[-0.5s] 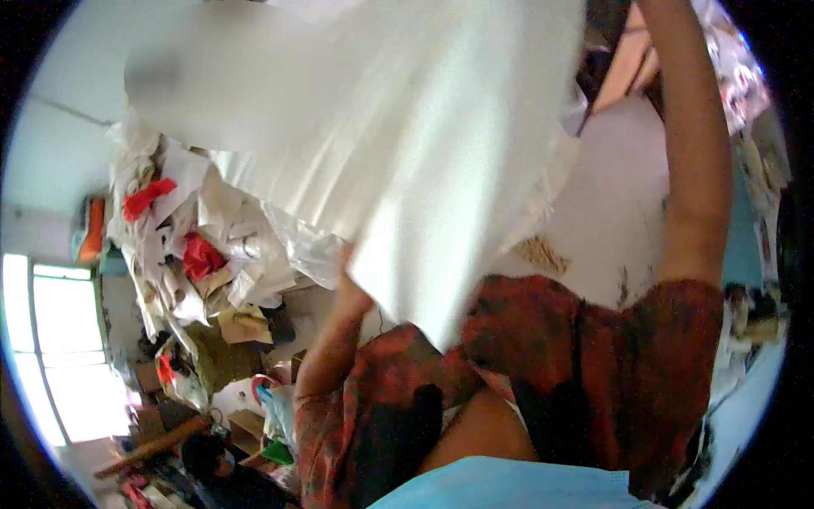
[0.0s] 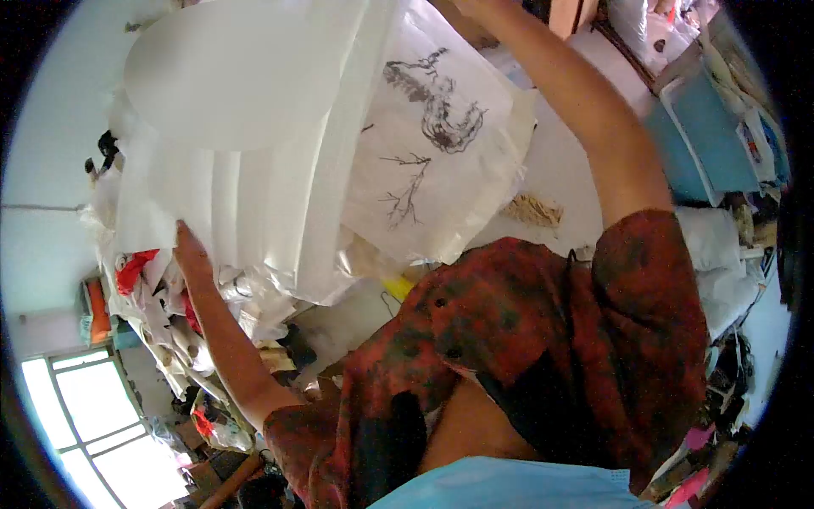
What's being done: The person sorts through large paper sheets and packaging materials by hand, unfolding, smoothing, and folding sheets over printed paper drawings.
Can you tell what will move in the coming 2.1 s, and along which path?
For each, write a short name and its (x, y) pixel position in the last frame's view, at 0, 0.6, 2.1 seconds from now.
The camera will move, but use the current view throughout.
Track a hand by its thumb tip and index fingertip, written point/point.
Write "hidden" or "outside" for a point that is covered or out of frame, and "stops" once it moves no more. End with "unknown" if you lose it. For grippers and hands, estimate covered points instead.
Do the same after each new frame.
large creased white paper sheet: (261, 146) (269, 122) (297, 126)
left hand: (180, 221)/(188, 219) (165, 207)/(169, 208) (163, 160)/(139, 148)
right hand: outside (384, 8)/(387, 13) (472, 65)/(476, 55)

